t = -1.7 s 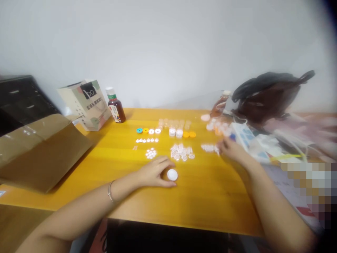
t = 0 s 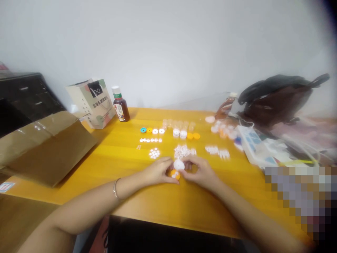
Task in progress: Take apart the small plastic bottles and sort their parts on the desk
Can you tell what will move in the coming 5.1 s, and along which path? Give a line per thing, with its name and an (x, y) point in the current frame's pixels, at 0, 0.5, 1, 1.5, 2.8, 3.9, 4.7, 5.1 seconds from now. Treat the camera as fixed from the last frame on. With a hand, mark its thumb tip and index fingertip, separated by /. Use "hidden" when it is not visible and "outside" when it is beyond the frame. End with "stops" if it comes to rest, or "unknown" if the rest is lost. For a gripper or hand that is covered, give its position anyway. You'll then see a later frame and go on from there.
white round bottle base: (179, 164) (192, 133) stops
left hand: (180, 185)/(173, 172) (179, 185)/(176, 171) (178, 184)/(177, 170) (176, 181)/(175, 170) (171, 165)/(169, 165) (168, 162)/(171, 163) (177, 176)/(177, 173) (178, 175)/(176, 173)
right hand: (181, 170)/(181, 165) (192, 136)/(194, 137) (190, 139)/(191, 138) (179, 180)/(176, 170) (180, 179)/(176, 174) stops

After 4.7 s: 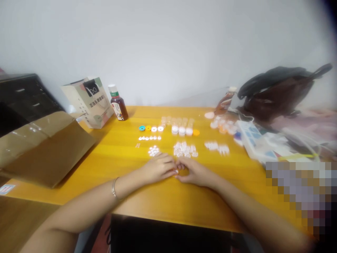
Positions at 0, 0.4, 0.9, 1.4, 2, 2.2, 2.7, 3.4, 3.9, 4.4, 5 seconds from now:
orange plastic disc: (175, 170) (175, 170) (174, 171) (174, 170) (175, 167) (175, 167) (176, 167) (173, 167) (173, 167) (174, 166) (174, 163)
left hand: (177, 173)/(177, 171) (177, 172)/(176, 170) (158, 149)/(157, 149) (154, 147)/(151, 149) (173, 166)/(171, 166) (171, 167)/(170, 166) (171, 168)/(171, 167) (160, 154)/(159, 155) (134, 146)/(135, 148) (151, 147)/(151, 147) (169, 166)/(169, 165)
right hand: (179, 175)/(178, 171) (180, 175)/(178, 171) (179, 176)/(177, 171) (179, 175)/(178, 171) (177, 172)/(178, 169) (177, 172)/(178, 169) (177, 171)/(178, 169) (177, 171)/(176, 168) (178, 172)/(178, 168) (177, 170)/(178, 167) (176, 169)/(174, 161)

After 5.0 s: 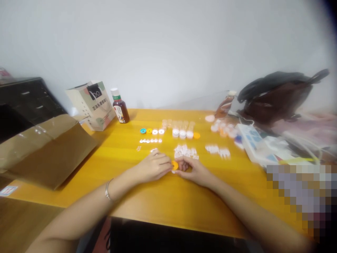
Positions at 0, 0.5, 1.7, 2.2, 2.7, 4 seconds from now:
orange plastic disc: (175, 166) (157, 131) stops
small white plastic plug: (173, 171) (174, 170) hidden hidden hidden (142, 138)
left hand: (170, 169)/(170, 168) (155, 132)/(154, 133) (175, 173)/(181, 167) (176, 176)/(180, 175) (142, 135)/(144, 132) (173, 182)/(168, 170)

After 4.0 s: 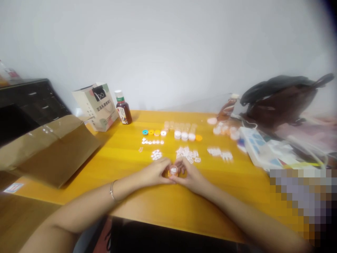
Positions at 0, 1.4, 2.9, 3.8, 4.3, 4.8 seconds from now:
right hand: (172, 176)/(175, 167) (173, 176)/(177, 176) (176, 180)/(175, 165) (172, 174)/(175, 169) (172, 178)/(175, 165) (177, 178)/(172, 176)

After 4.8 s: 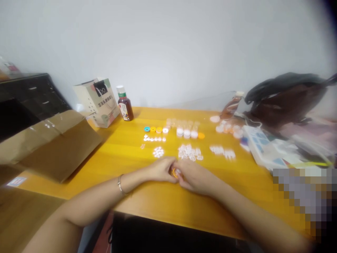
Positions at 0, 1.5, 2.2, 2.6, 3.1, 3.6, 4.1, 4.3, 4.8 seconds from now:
clear plastic bottle cap: (179, 172) (188, 131) (174, 123) stops
white pump nozzle: hidden (178, 170) (178, 170) (178, 170) (178, 170) (178, 168) (183, 163) (185, 159) (180, 157)
left hand: (176, 180)/(175, 170) (179, 182)/(175, 170) (179, 183)/(175, 170) (179, 182)/(175, 170) (179, 181)/(173, 171) (181, 179)/(173, 170) (180, 180)/(174, 170) (182, 183)/(173, 170) (180, 161)/(175, 157)
right hand: (180, 176)/(175, 173) (186, 131)/(189, 127) (177, 126)/(177, 123) (179, 146)/(179, 148) (178, 173)/(178, 172) (179, 171)/(178, 173) (183, 163)/(183, 167) (181, 162)/(183, 161) (184, 155)/(182, 158)

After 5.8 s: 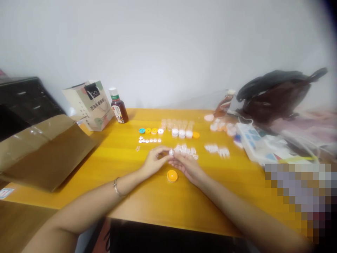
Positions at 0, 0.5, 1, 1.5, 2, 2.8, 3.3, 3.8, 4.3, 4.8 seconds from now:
white pump nozzle: (171, 153) (172, 155) (174, 159) (173, 157) (174, 161) (169, 154) (169, 153) (173, 157) stops
left hand: (172, 156)/(172, 152) (173, 158)/(173, 153) (172, 162)/(175, 157) (171, 161)/(174, 155) (171, 165)/(176, 159) (168, 159)/(171, 152) (168, 158)/(172, 150) (172, 159)/(169, 143) (172, 160)/(170, 165) (171, 159)/(170, 165)
right hand: (174, 154)/(171, 156) (174, 153)/(172, 156) (175, 157)/(172, 162) (177, 155)/(175, 161) (176, 157)/(177, 160) (187, 147)/(186, 146) (191, 145)/(188, 143) (176, 161)/(172, 154) (175, 162)/(175, 157) (174, 161)/(175, 158)

